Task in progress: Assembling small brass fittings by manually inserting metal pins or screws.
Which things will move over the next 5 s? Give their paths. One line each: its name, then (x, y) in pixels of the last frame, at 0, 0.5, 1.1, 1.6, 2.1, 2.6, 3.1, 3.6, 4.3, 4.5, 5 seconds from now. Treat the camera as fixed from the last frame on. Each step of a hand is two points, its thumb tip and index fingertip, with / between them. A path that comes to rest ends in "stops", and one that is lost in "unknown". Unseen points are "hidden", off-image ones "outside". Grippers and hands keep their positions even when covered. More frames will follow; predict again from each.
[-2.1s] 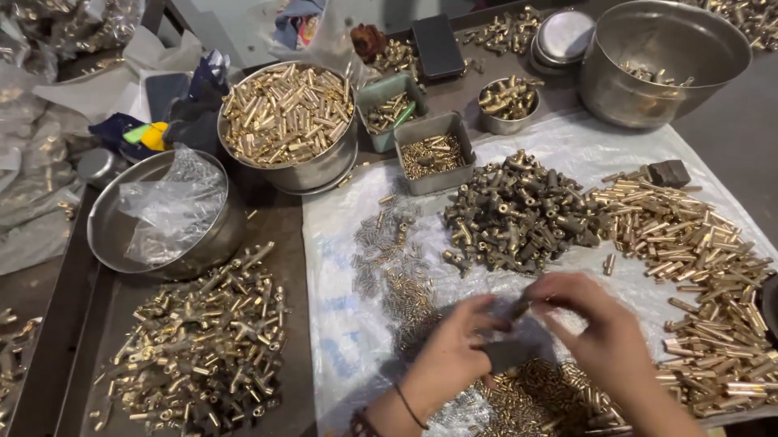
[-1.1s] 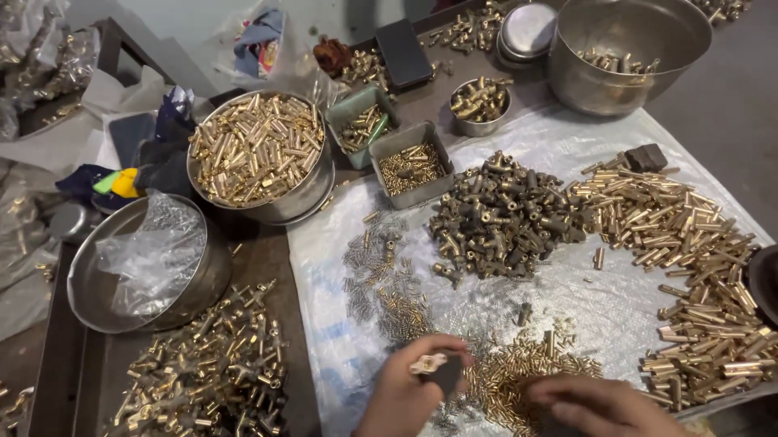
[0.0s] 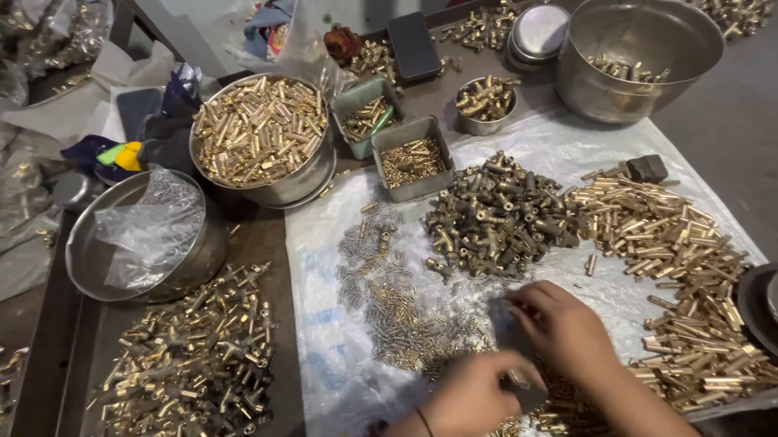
dark brass tee fitting: (515, 380) (478, 355) (485, 354) (485, 360) (495, 377) (481, 368) (466, 359) (472, 371) hidden hidden hidden
dark brass tee fitting: (439, 268) (439, 268) (439, 268) (439, 268) (439, 268) (439, 268) (439, 268) (439, 268) (439, 268) (444, 289) (457, 349)
shiny brass sleeve: (591, 263) (591, 263) (543, 309) (500, 351) (505, 372) hidden hidden hidden hidden hidden hidden
left hand: (508, 388)/(524, 371) (482, 375)/(490, 347) (500, 372)/(506, 360) (494, 380)/(501, 348) (516, 398)/(524, 383) (490, 361)/(504, 374) (453, 324)/(481, 363) (459, 341)/(477, 355) (427, 323)/(436, 359) (416, 321)/(437, 342) (478, 366)/(467, 339)
right hand: (519, 321)/(510, 298) (506, 353)/(496, 338) (582, 266)/(598, 257) (522, 341)/(511, 332) (522, 368)/(512, 352) (566, 288)/(560, 274) (520, 331)/(521, 318) (494, 365)/(489, 351) (444, 295)/(444, 278) (440, 285)/(439, 275) (550, 286)/(550, 277)

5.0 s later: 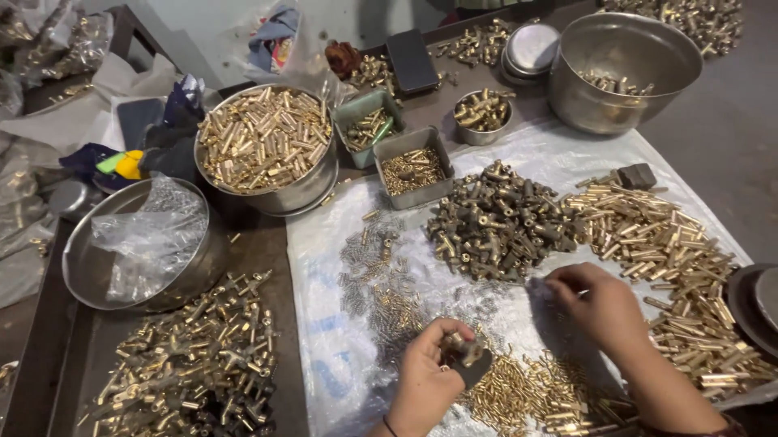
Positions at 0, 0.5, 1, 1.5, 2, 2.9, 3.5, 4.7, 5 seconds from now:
dark brass tee fitting: (463, 350) (483, 364) (495, 389) (501, 385) (496, 364) (487, 360) (496, 372) (472, 366) (471, 375)
left hand: (486, 366)/(474, 338) (488, 395)/(503, 365) (499, 408)/(507, 406) (520, 409)/(528, 393) (513, 392)/(526, 366) (490, 389)/(509, 361) (513, 394)/(517, 382) (462, 322)/(490, 359) (463, 326)/(488, 360)
right hand: (552, 287)/(552, 279) (511, 337)/(506, 315) (512, 386)/(505, 367) (522, 381)/(525, 371) (538, 365)/(529, 338) (528, 362)/(521, 357) (524, 351)/(516, 351) (513, 346)/(506, 334) (501, 364)/(494, 351)

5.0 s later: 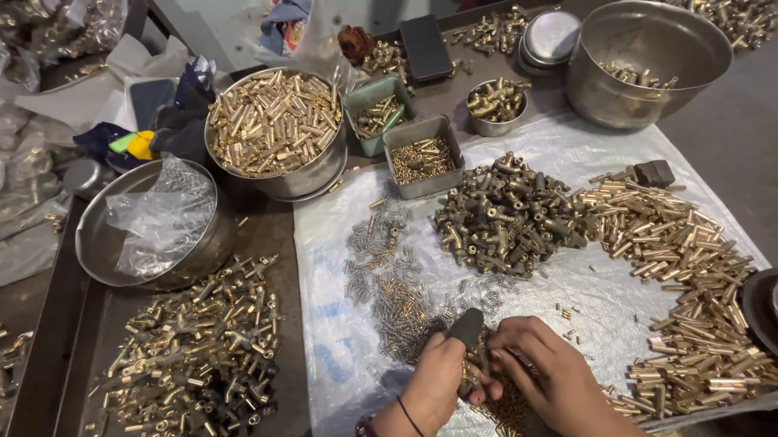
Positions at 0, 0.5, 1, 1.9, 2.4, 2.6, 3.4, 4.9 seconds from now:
dark brass tee fitting: hidden hidden hidden (469, 350) (475, 353) (474, 341) (492, 358) (472, 366)
left hand: (467, 318)/(491, 353) (470, 320)/(494, 354) (489, 339)/(488, 372) (487, 356)/(501, 347) (489, 373)/(503, 354) (487, 359)/(502, 340) (498, 380)/(513, 362) (468, 328)/(484, 338)
right hand: (503, 359)/(497, 345) (505, 362)/(499, 351) (558, 244)/(563, 222) (524, 301)/(530, 280) (514, 361)/(501, 342) (647, 285)/(631, 260) (528, 340)/(515, 330) (502, 363)/(499, 351)

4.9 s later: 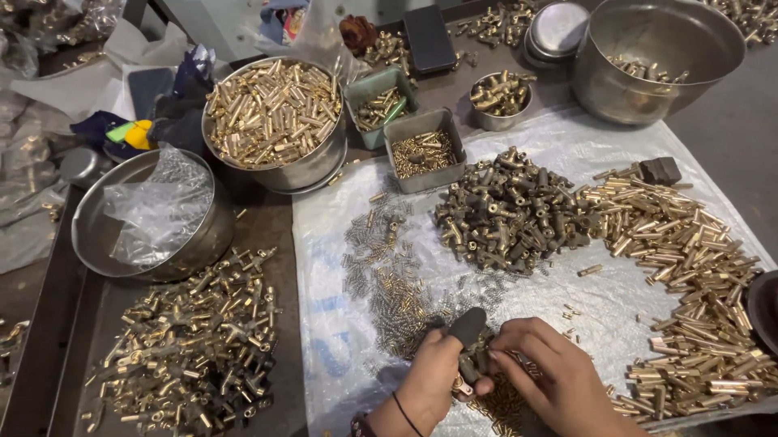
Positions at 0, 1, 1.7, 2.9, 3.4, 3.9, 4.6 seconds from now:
dark brass tee fitting: hidden (537, 287) (229, 288) (490, 349) (485, 347) (480, 352) (473, 360)
left hand: (468, 325)/(483, 335) (504, 364)/(502, 328) (239, 313)/(228, 277) (504, 372)/(507, 351) (481, 372)/(494, 338) (491, 376)/(500, 375) (463, 316)/(486, 363)
right hand: (501, 362)/(499, 349) (564, 272)/(571, 256) (519, 291)/(513, 276) (560, 295)/(554, 279) (519, 349)/(505, 338) (519, 372)/(503, 354) (548, 322)/(546, 307)

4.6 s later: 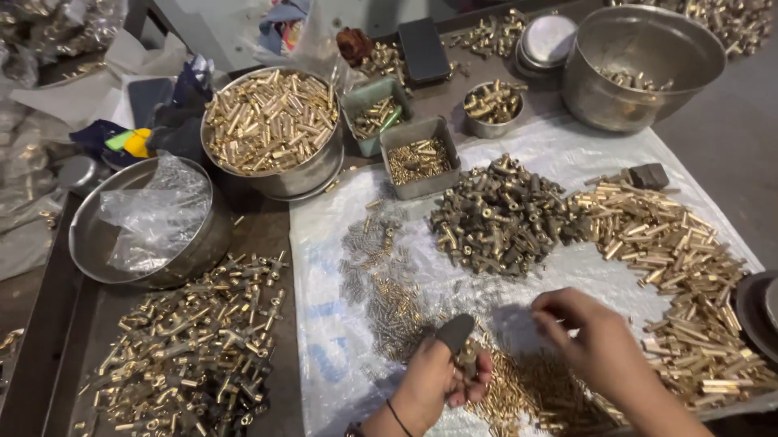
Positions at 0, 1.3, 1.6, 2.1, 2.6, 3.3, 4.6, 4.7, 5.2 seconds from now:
dark brass tee fitting: hidden (529, 281) (477, 336) (479, 348) (467, 344) (466, 349) (491, 367) (479, 393) (468, 372)
left hand: (457, 320)/(481, 366) (482, 363)/(487, 328) (485, 357)/(496, 342) (477, 377)/(489, 345) (484, 366)/(497, 344) (474, 369)/(491, 345) (509, 392)/(514, 380) (498, 381)/(509, 381) (466, 332)/(484, 369)
right hand: (540, 324)/(538, 310) (546, 285)/(550, 269) (522, 292)/(520, 281) (509, 339)/(500, 313) (596, 236)/(588, 233) (610, 259)/(612, 243) (507, 360)/(512, 354) (505, 371)/(507, 358) (566, 320)/(567, 309)

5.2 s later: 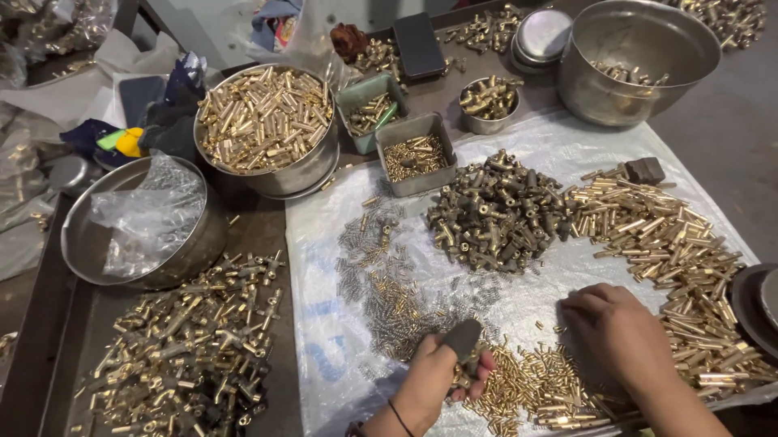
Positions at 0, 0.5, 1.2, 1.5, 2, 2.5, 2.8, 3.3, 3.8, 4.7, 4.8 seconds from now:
dark brass tee fitting: hidden hidden hidden hidden hidden hidden hidden (463, 329) (477, 356) stops
handful of dark brass fittings: hidden hidden hidden hidden (502, 230) (476, 293) (472, 297) (482, 293) stops
left hand: (465, 329)/(483, 364) (454, 321)/(476, 348) (465, 342)/(483, 364) (463, 346)/(481, 361) (461, 333)/(477, 360) (456, 331)/(464, 313) (455, 329)/(464, 321) (476, 352)/(481, 338) (498, 371)/(493, 365) (499, 378)/(511, 359) (503, 377)/(507, 356)
right hand: (565, 315)/(565, 305) (487, 362)/(483, 347) (489, 370)/(489, 359) (487, 373)/(482, 356) (485, 238)/(491, 212) (488, 288)/(485, 270) (493, 313)/(484, 284) (491, 336)/(485, 313) (540, 283)/(543, 271) (531, 303)/(523, 280) (527, 310)/(521, 282)

